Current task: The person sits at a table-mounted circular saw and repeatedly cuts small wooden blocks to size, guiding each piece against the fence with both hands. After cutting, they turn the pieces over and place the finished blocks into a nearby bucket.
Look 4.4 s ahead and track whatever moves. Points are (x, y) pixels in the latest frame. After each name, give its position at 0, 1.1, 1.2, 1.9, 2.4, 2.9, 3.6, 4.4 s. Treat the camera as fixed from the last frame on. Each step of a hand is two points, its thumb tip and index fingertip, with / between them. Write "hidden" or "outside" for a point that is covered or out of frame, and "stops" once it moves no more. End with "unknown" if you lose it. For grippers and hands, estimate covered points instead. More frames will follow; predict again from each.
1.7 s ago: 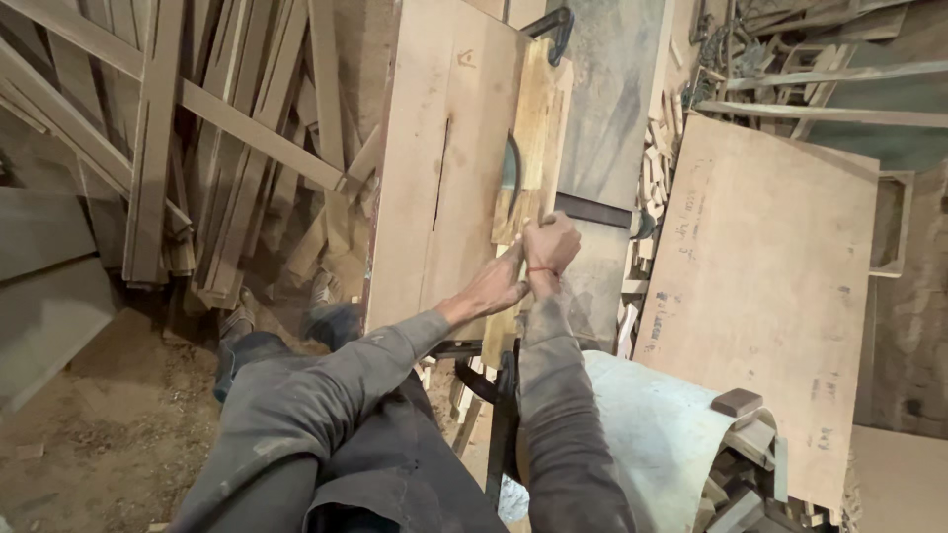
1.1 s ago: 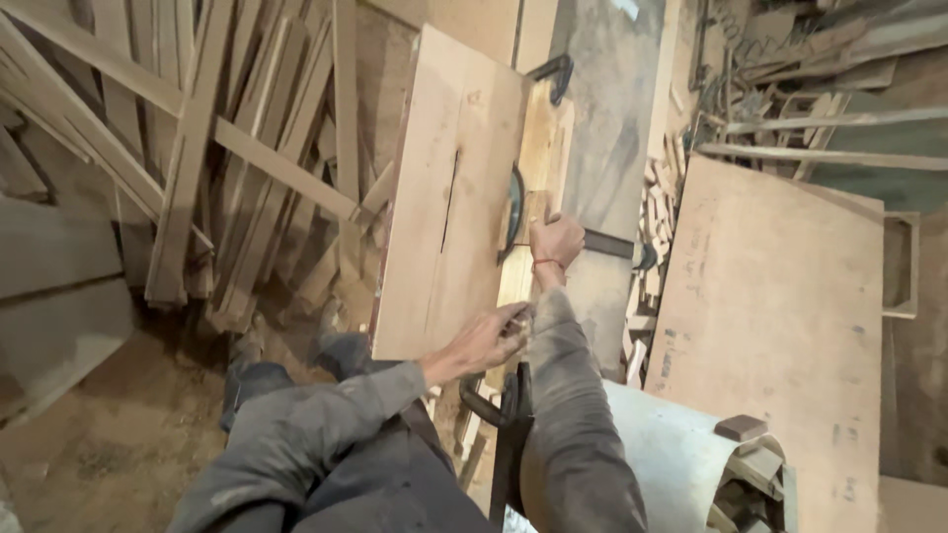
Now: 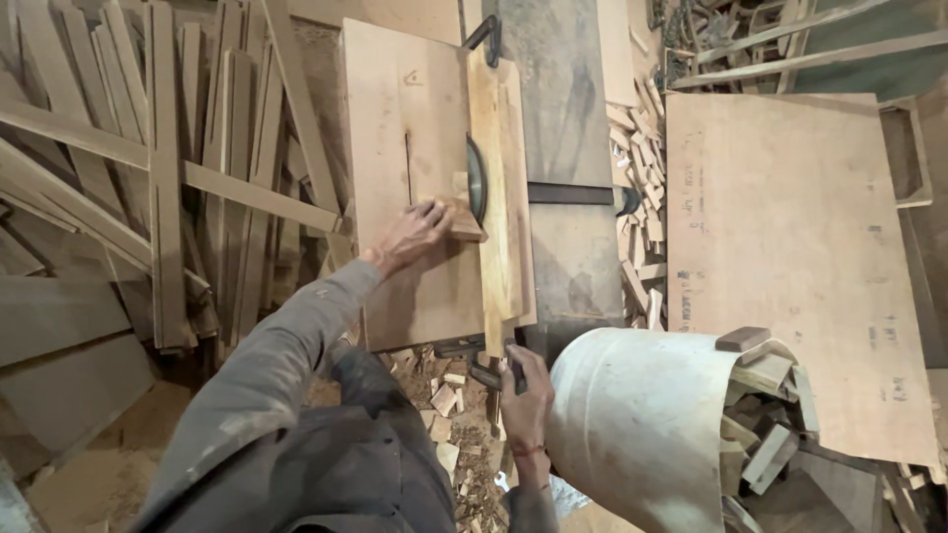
small golden-brown wooden block: (456, 221) (498, 279) (498, 278) (498, 241) (498, 234) (499, 220) (500, 204) (510, 162)
left hand: (438, 230)/(453, 204) (493, 325)/(490, 282) (496, 323)/(492, 277) (500, 285)/(494, 237) (504, 298)/(500, 255) (502, 285)/(501, 242) (516, 273)/(504, 220) (459, 308)/(464, 294)
right hand: (506, 365)/(512, 350) (508, 290)/(518, 291) (508, 286)/(519, 289) (509, 248)/(524, 250) (512, 240)/(522, 242) (514, 224)/(524, 227) (514, 209)/(522, 209) (515, 161)/(531, 163)

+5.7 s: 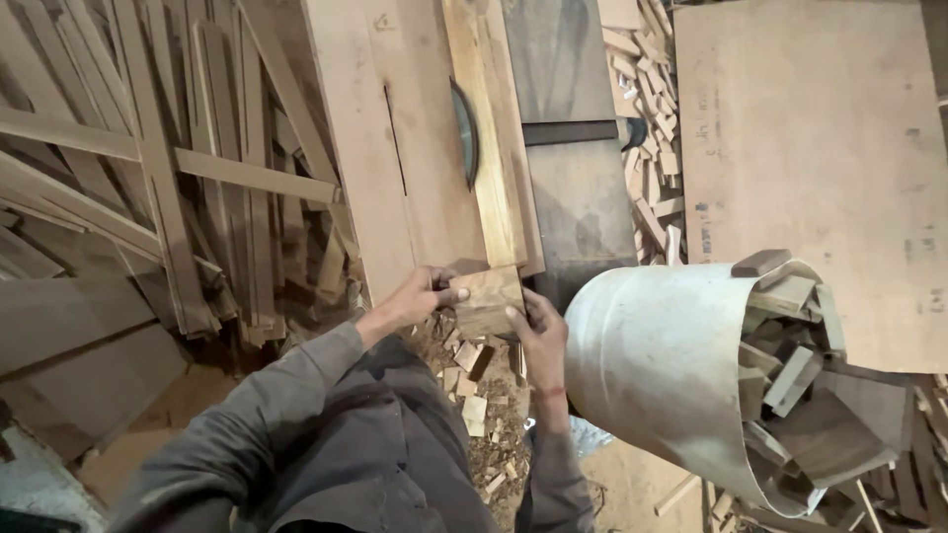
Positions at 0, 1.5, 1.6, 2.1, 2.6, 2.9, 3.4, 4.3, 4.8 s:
small golden-brown wooden block: (487, 299) (496, 183) (495, 181) (493, 172) (493, 163) (493, 159) (491, 135) (462, 168) (490, 285)
left hand: (467, 292)/(467, 295) (510, 248)/(496, 199) (512, 241)/(491, 190) (521, 232)/(512, 181) (524, 228)/(505, 180) (527, 221)/(496, 170) (523, 198)/(514, 150) (444, 184)/(451, 165) (479, 298)/(478, 298)
right hand: (512, 312)/(518, 293) (509, 194)/(521, 190) (508, 190)/(521, 186) (502, 181)/(519, 175) (503, 171)/(518, 164) (500, 167)/(516, 162) (492, 139)/(511, 134) (511, 327)/(520, 302) (492, 311)/(495, 295)

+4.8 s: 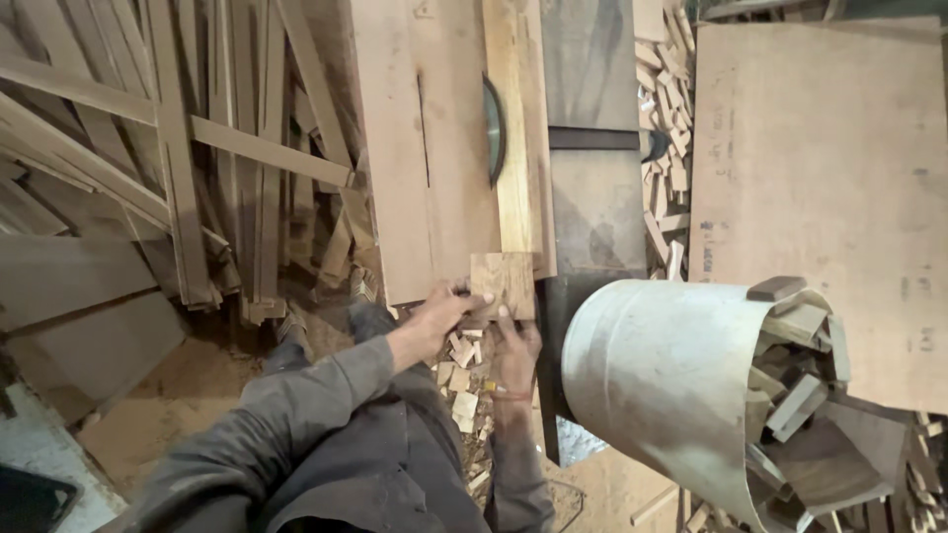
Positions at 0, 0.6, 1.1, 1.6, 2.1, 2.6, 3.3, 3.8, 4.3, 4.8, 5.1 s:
small golden-brown wooden block: (502, 284) (519, 218) (520, 212) (520, 186) (518, 174) (517, 169) (519, 159) (521, 129) (468, 266) (457, 359) (475, 400)
left hand: (490, 296)/(488, 296) (519, 267)/(521, 227) (527, 276)/(520, 224) (533, 247)/(522, 196) (537, 229)/(523, 181) (547, 243)/(522, 183) (551, 230)/(522, 175) (525, 258)/(533, 233) (446, 269)/(455, 249) (443, 349)/(446, 336) (433, 356)/(432, 339)
right hand: (503, 311)/(506, 295) (531, 224)/(545, 225) (525, 224)/(547, 224) (530, 196)/(546, 195) (530, 180)/(544, 179) (527, 177)/(544, 176) (526, 165)/(541, 165) (513, 129)/(534, 129) (503, 304)/(510, 286) (443, 378)/(446, 367) (466, 396)/(468, 391)

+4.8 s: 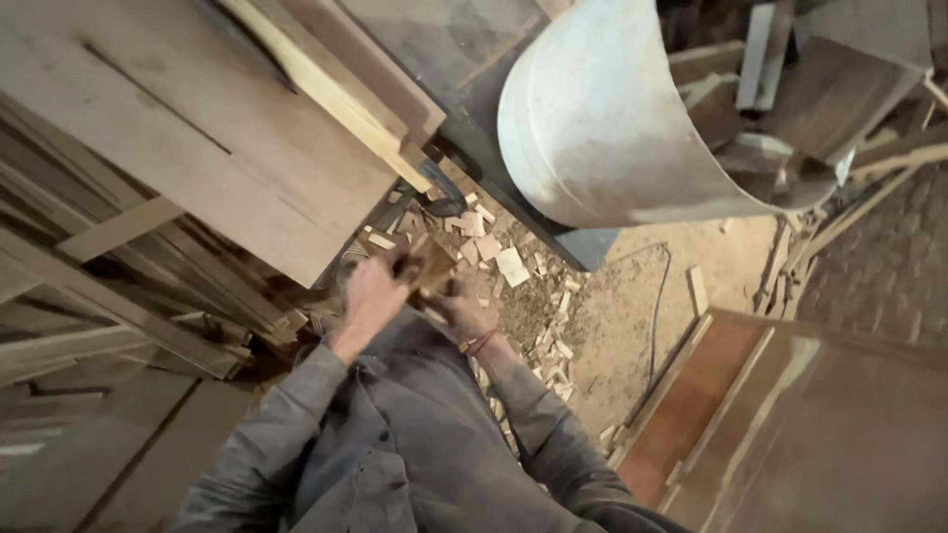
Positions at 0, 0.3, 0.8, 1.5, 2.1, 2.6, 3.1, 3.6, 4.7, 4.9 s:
small golden-brown wooden block: (428, 266) (483, 277) hidden hidden hidden hidden hidden hidden hidden hidden
square grey-brown wooden block: hidden hidden (864, 183) (494, 204) (421, 247) (405, 254) (400, 240) (401, 248) (363, 100) (361, 102)
left hand: (406, 271)/(403, 255) (408, 279)/(399, 263) (378, 290)/(368, 272) (403, 244)/(421, 207) (388, 239)/(387, 202) (377, 233)/(389, 221) (342, 238)/(355, 228) (377, 255)/(351, 219) (400, 147)/(358, 106) (400, 148)/(363, 110)
right hand: (429, 291)/(427, 278) (472, 280)/(470, 274) (839, 130)/(899, 123) (527, 216)/(518, 182) (456, 240)/(453, 243) (446, 250)/(419, 248) (434, 244)/(427, 219) (426, 236)/(418, 225) (387, 97)/(390, 80) (381, 100)/(391, 84)

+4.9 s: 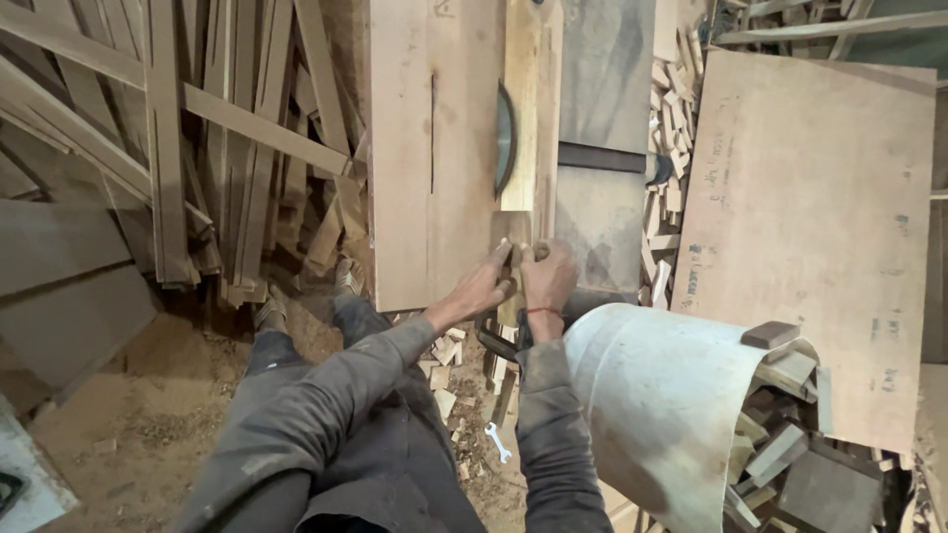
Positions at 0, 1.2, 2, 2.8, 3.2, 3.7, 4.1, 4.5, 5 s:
square grey-brown wooden block: (512, 235) (516, 198) (518, 179) (519, 162) (527, 142) (512, 233) (461, 287) (452, 204) (495, 328)
left hand: (508, 283)/(507, 240) (529, 258)/(528, 208) (526, 250)/(528, 194) (516, 271)/(522, 250) (481, 283)/(496, 257) (459, 268)/(455, 228) (443, 307)/(460, 290) (437, 221)/(440, 200) (472, 325)/(473, 321)
right hand: (525, 247)/(539, 245) (527, 205)/(545, 206) (530, 182)/(547, 186) (533, 160)/(549, 164) (532, 139)/(548, 146) (549, 250)/(536, 241) (503, 333)/(513, 306) (514, 356)/(525, 337) (509, 356)/(516, 341)

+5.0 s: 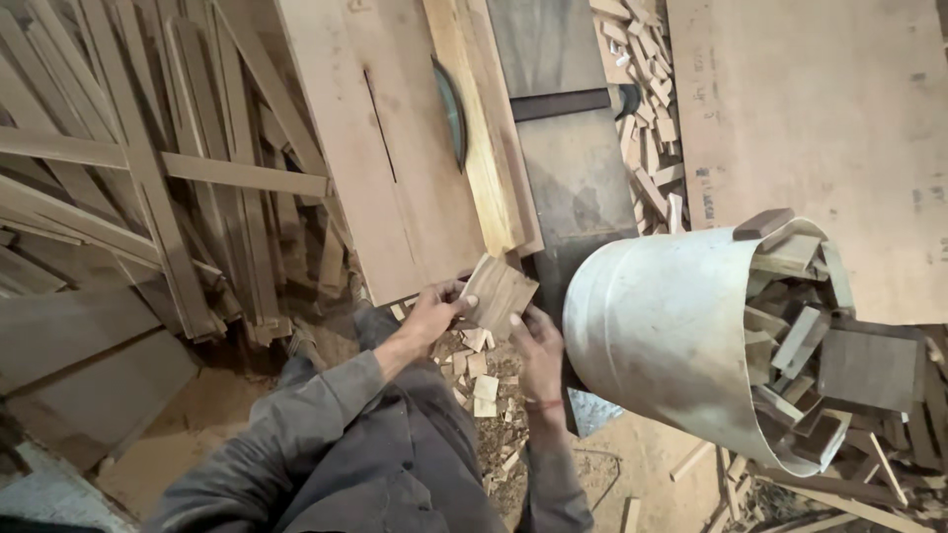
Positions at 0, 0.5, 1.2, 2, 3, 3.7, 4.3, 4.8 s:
square grey-brown wooden block: (498, 296) (501, 217) (497, 205) (494, 173) (486, 154) (482, 131) (495, 90) (456, 239)
left hand: (475, 299)/(477, 296) (491, 256)/(485, 219) (502, 246)/(485, 202) (509, 232)/(499, 198) (507, 225)/(494, 172) (508, 201)/(500, 156) (460, 262)/(462, 228) (449, 259)/(459, 238)
right hand: (516, 318)/(521, 303) (512, 224)/(520, 218) (510, 213)/(523, 212) (510, 179)/(521, 175) (498, 157)/(512, 154) (491, 132)/(507, 131) (501, 84)/(521, 85) (507, 275)/(511, 251)

